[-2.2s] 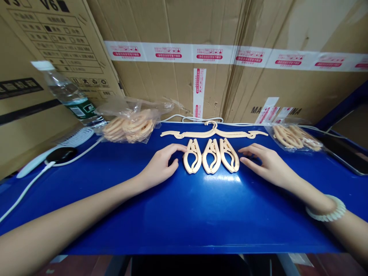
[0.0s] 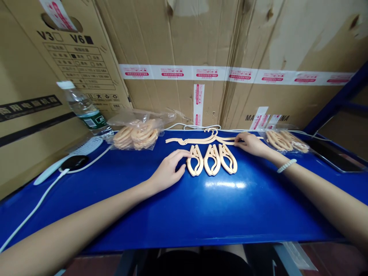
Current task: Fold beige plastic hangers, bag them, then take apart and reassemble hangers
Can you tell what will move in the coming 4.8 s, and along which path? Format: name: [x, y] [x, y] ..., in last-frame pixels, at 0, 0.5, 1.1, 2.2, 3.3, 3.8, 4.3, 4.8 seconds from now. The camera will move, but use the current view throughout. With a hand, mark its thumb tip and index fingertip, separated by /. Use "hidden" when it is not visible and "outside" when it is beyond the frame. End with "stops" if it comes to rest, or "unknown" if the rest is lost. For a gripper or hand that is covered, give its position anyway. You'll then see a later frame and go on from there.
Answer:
beige folding hanger: [216, 138] [215, 141] [215, 145] [212, 142] [212, 142] [214, 145] [216, 182] [214, 174]
left hand: [184, 164]/[193, 159] [182, 163]/[188, 150] [193, 166]/[194, 149] [189, 159]/[191, 150] [189, 159]/[192, 152] [189, 156]/[189, 150] [200, 164]/[190, 150] [201, 171]/[201, 165]

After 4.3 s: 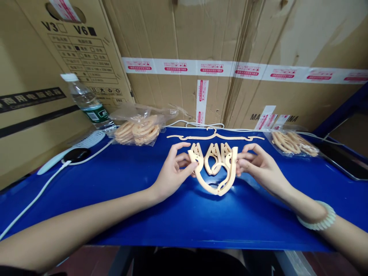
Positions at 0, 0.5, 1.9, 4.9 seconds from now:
beige folding hanger: [216, 182] [214, 174] [247, 159] [246, 159]
left hand: [199, 163]/[190, 147] [201, 170]/[201, 164] [198, 180]/[211, 171] unknown
right hand: [239, 161]/[242, 154] [228, 184]/[215, 169] [244, 172]/[239, 153] [247, 172]/[242, 148]

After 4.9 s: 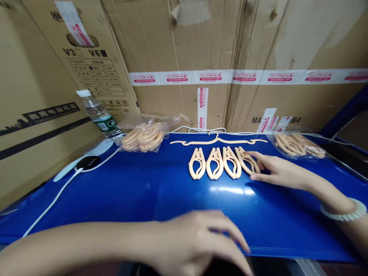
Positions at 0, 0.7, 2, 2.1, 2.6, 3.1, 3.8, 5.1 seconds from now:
right hand: [249, 175]/[243, 151] [244, 177]/[235, 159] [246, 169]/[241, 158] [246, 169]/[241, 159] [246, 169]/[241, 160] [246, 170]/[242, 161] [246, 170]/[241, 159] [244, 144]/[244, 145]

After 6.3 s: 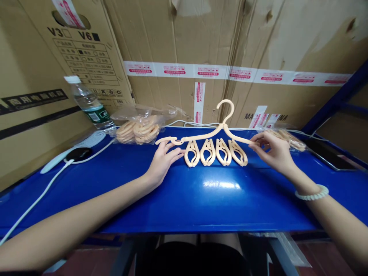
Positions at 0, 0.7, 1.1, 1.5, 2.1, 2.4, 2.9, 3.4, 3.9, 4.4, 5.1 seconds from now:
beige folding hanger: [223, 126] [208, 141] [209, 142] [209, 142] [211, 177] [208, 170] [211, 165] [211, 166] [256, 146] [256, 155] [257, 155]
left hand: [181, 148]/[175, 137] [187, 155]/[190, 146] [188, 156]/[190, 147] [188, 156]/[189, 148] [197, 161]/[186, 155] [199, 166]/[192, 164] [200, 175]/[205, 157] [203, 185]/[209, 157] [201, 180]/[205, 154] [201, 180]/[206, 156] [212, 192]/[215, 164]
right hand: [249, 143]/[252, 142] [241, 154]/[232, 151] [248, 150]/[236, 145] [238, 153]/[233, 143] [229, 161]/[237, 156] [222, 178]/[217, 173] [222, 175]/[213, 162] [223, 181]/[212, 167] [253, 145]/[255, 147] [253, 154]/[259, 157] [233, 177]/[226, 154]

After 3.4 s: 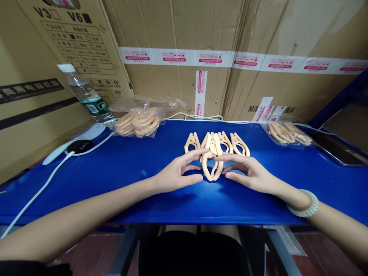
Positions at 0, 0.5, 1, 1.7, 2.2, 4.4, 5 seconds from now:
beige folding hanger: [240, 145] [240, 145] [240, 145] [242, 147] [232, 136] [228, 125] [228, 125]
beige folding hanger: [212, 159] [261, 139] [261, 149] [263, 149] [250, 137] [244, 123] [244, 123]
beige folding hanger: [193, 143] [193, 143] [193, 143] [194, 145] [187, 137] [188, 124] [188, 124]
beige folding hanger: [206, 141] [206, 141] [206, 141] [212, 146] [204, 137] [202, 123] [202, 123]
beige folding hanger: [226, 143] [226, 143] [226, 143] [229, 147] [218, 137] [215, 124] [215, 124]
left hand: [204, 178]/[211, 150] [202, 174]/[207, 147] [202, 174]/[207, 149] [213, 185]/[217, 157] [215, 168]/[209, 142] [200, 156]/[208, 139] [170, 122]/[175, 114]
right hand: [225, 174]/[214, 161] [258, 138]/[260, 140] [257, 148]/[264, 151] [235, 171]/[228, 148] [222, 157]/[218, 139] unknown

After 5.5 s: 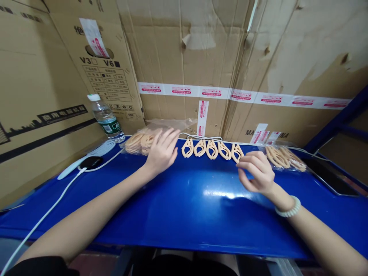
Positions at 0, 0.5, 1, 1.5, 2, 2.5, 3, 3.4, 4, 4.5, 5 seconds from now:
beige folding hanger: [237, 152] [237, 152] [237, 152] [237, 152] [237, 152] [237, 152] [237, 152] [237, 152] [236, 154] [246, 168] hidden
empty clear plastic bag: [170, 128] [211, 178] [207, 176] [209, 179] [209, 177] [208, 178] [207, 178] [208, 181] [214, 185] [215, 185] [213, 181]
left hand: [175, 148]/[182, 134] [193, 200]/[205, 202] [199, 184]/[192, 176] [196, 181]/[198, 183] [201, 188]/[204, 189] [204, 195]/[207, 195] [201, 191]/[206, 190] [204, 191]/[208, 192] [205, 194]/[212, 193] [206, 198]/[213, 191] [205, 199]/[212, 191]
right hand: [241, 170]/[238, 171] [233, 164]/[230, 161] [226, 178]/[221, 178] [229, 175]/[225, 174] [219, 181]/[213, 178] [217, 186]/[209, 182] [211, 189]/[207, 185] [210, 188]/[210, 191] [244, 156]/[229, 146] [257, 170]/[249, 165] unknown

